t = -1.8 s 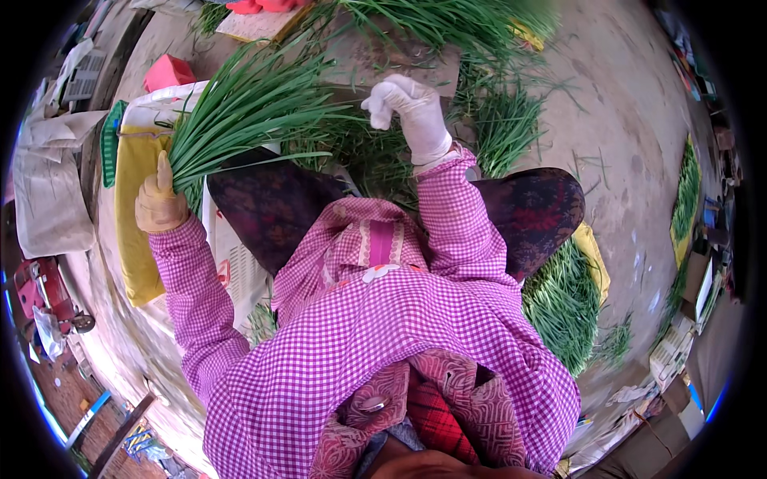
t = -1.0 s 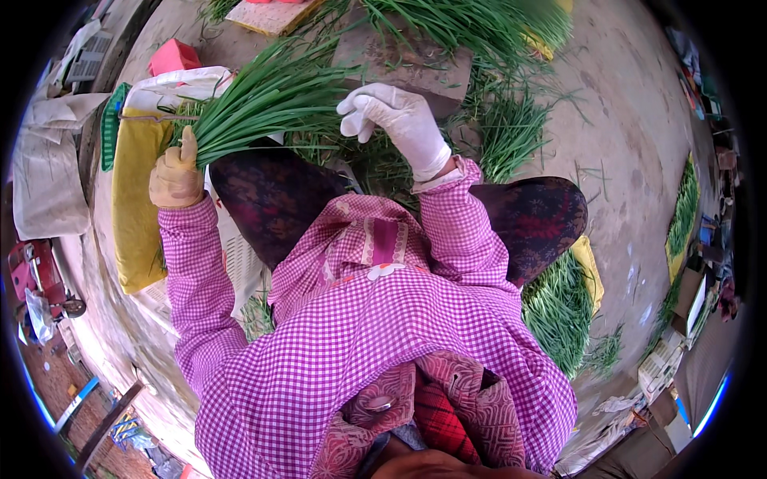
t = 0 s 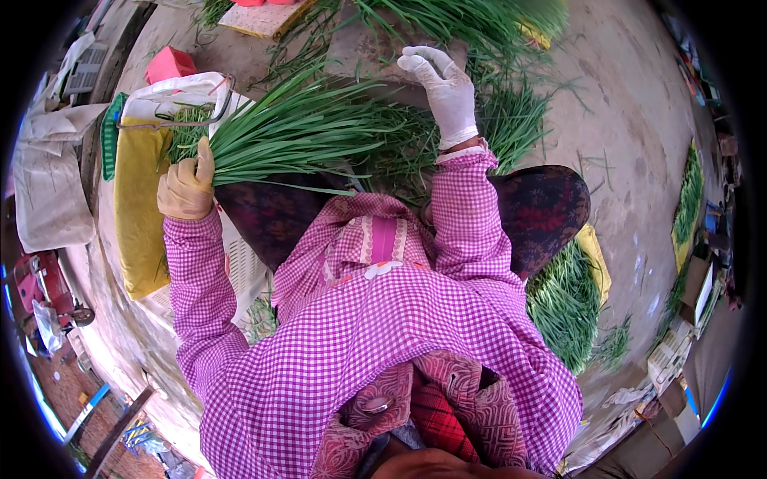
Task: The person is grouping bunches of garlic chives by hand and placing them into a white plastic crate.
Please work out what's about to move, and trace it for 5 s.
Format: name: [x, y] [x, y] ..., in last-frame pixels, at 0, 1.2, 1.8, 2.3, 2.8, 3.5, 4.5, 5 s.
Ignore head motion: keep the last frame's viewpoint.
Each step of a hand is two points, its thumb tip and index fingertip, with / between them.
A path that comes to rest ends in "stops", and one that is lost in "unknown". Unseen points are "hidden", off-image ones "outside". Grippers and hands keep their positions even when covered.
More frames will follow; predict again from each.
bunch of garlic chives: [285, 134] [252, 127] [261, 137] [266, 139] [338, 41] [583, 333] hidden hidden
left hand: [198, 152]/[204, 139] [175, 171]/[173, 145] [178, 176]/[177, 148] [182, 174]/[179, 147] [216, 94]/[226, 82] [500, 128]/[511, 115] [394, 74]/[400, 70] [399, 83]/[406, 77]
right hand: [413, 61]/[411, 52] [393, 91]/[381, 98] [394, 67]/[384, 65] [399, 69]/[391, 72] [270, 138]/[250, 116] [582, 328]/[596, 311] [505, 318]/[526, 323] [508, 311]/[528, 318]

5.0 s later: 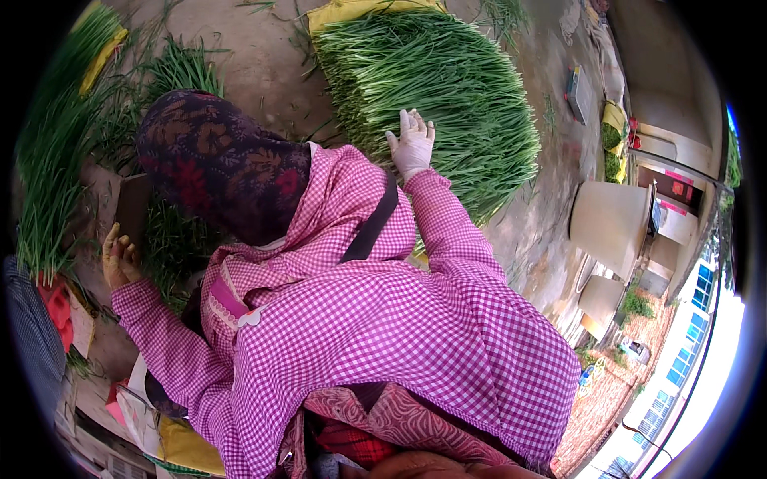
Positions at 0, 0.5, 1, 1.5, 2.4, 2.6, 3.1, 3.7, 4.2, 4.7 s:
bunch of garlic chives: [183, 68] [183, 68] [183, 68] [183, 68] [182, 72] [85, 115] [40, 191] [22, 190] [102, 377] [104, 365]
left hand: [116, 240]/[113, 227] [134, 232]/[133, 220] [111, 243]/[110, 236] [111, 243]/[111, 231] [125, 226]/[125, 214] [105, 223]/[95, 214] [63, 230]/[40, 248] [42, 215]/[30, 228] [104, 420]/[95, 414] [95, 392]/[88, 386]
right hand: [387, 133]/[406, 110] [269, 14]/[258, 8] [75, 215]/[78, 227] [196, 92]/[224, 61] [179, 93]/[178, 87] [101, 151]/[94, 138] [83, 208]/[76, 204] [74, 242]/[60, 234] [131, 223]/[134, 223] [106, 306]/[108, 308]

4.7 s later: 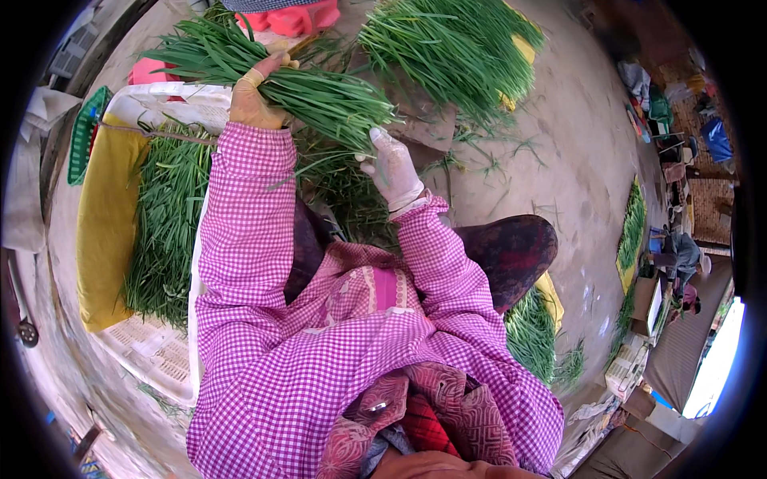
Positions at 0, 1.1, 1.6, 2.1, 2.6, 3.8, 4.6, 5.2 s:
bunch of garlic chives: [294, 90] [277, 83] [318, 84] [295, 81] [255, 75] [295, 76] [275, 81] [280, 82]
left hand: [272, 59]/[276, 50] [234, 57]/[240, 56] [317, 64]/[317, 60] [275, 58]/[269, 60] [213, 70]/[226, 65] [246, 67]/[265, 62] [229, 74]/[250, 61] [243, 70]/[262, 62]
right hand: [377, 129]/[361, 125] [424, 114]/[410, 105] [399, 121]/[403, 106] [378, 132]/[372, 115] [382, 154]/[386, 137] [352, 126]/[337, 134] [345, 126]/[333, 121] [360, 114]/[351, 109]

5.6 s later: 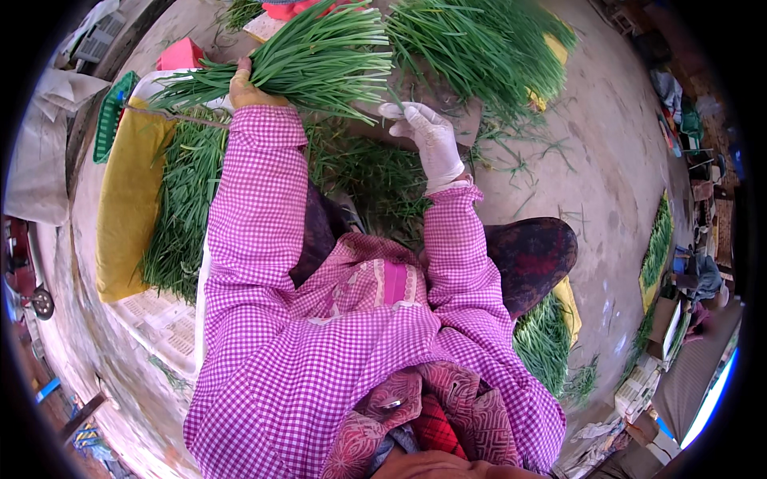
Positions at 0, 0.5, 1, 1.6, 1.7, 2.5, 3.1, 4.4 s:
left hand: [243, 62]/[263, 48] [249, 56]/[269, 45] [246, 60]/[269, 47] [248, 61]/[269, 49] [252, 58]/[275, 50] [248, 64]/[268, 53] [255, 60]/[277, 49] [264, 50]/[277, 48]
right hand: [408, 112]/[396, 105] [375, 115]/[362, 110] [398, 113]/[390, 107] [393, 109]/[398, 92] [371, 114]/[375, 92] [426, 118]/[420, 110] [381, 124]/[370, 119] [419, 120]/[417, 113]

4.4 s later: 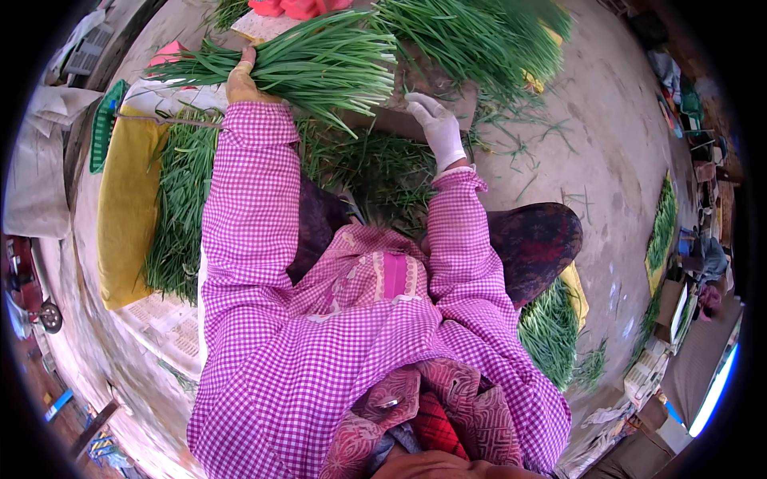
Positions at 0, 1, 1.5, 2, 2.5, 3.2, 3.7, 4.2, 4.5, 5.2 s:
bunch of garlic chives: [294, 67] [291, 64] [283, 67] [286, 66] [268, 68] [280, 65] [297, 72] [299, 70] [308, 76] [288, 76]
left hand: [247, 47]/[261, 44] [254, 39]/[263, 35] [237, 44]/[249, 34] [251, 39]/[263, 32] [219, 47]/[234, 37] [252, 40]/[258, 33] [291, 44]/[291, 39] [304, 53]/[300, 39] [320, 57]/[326, 48] [247, 50]/[264, 41]
right hand: [412, 107]/[409, 99] [376, 92]/[374, 78] [376, 105]/[368, 102] [394, 83]/[397, 63] [427, 100]/[416, 102] [404, 118]/[397, 126] [395, 97]/[392, 90] [428, 90]/[437, 73] [390, 97]/[387, 91] [417, 102]/[419, 90]

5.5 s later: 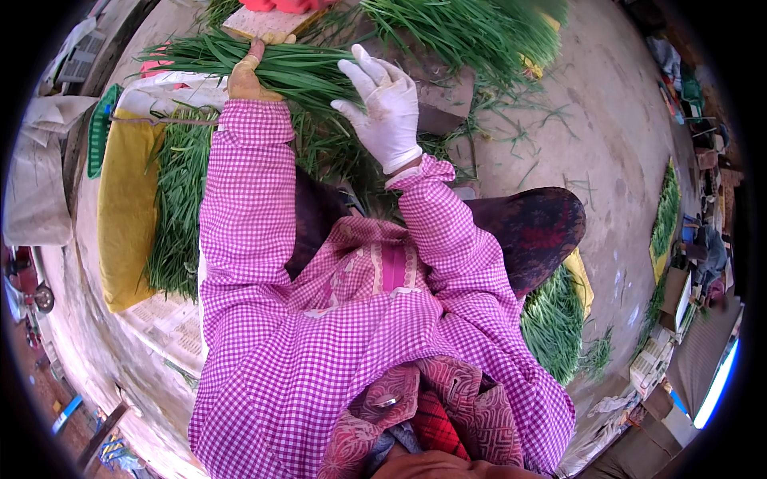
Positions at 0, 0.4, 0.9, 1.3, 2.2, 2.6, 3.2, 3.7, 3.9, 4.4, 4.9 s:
bunch of garlic chives: [278, 69] [286, 73] [282, 73] [280, 72] [346, 57] [459, 95] [461, 105] [459, 106] [448, 106] [440, 101] [484, 109]
left hand: [255, 42]/[267, 37] [242, 47]/[255, 43] [243, 45]/[260, 43] [249, 44]/[265, 42] [369, 87]/[366, 67] [373, 117]/[380, 110] [342, 107]/[352, 111] [401, 139]/[383, 117] [398, 132]/[382, 110] [372, 130]/[364, 115] [311, 116]/[295, 102]
right hand: [342, 102]/[347, 63] [431, 74]/[419, 64] [393, 84]/[388, 67] [378, 101]/[377, 97] [351, 112]/[368, 81] [455, 91]/[439, 62] [478, 92]/[457, 63] [479, 92]/[466, 64] [466, 92]/[452, 63] [462, 86]/[448, 61] [507, 97]/[498, 77]

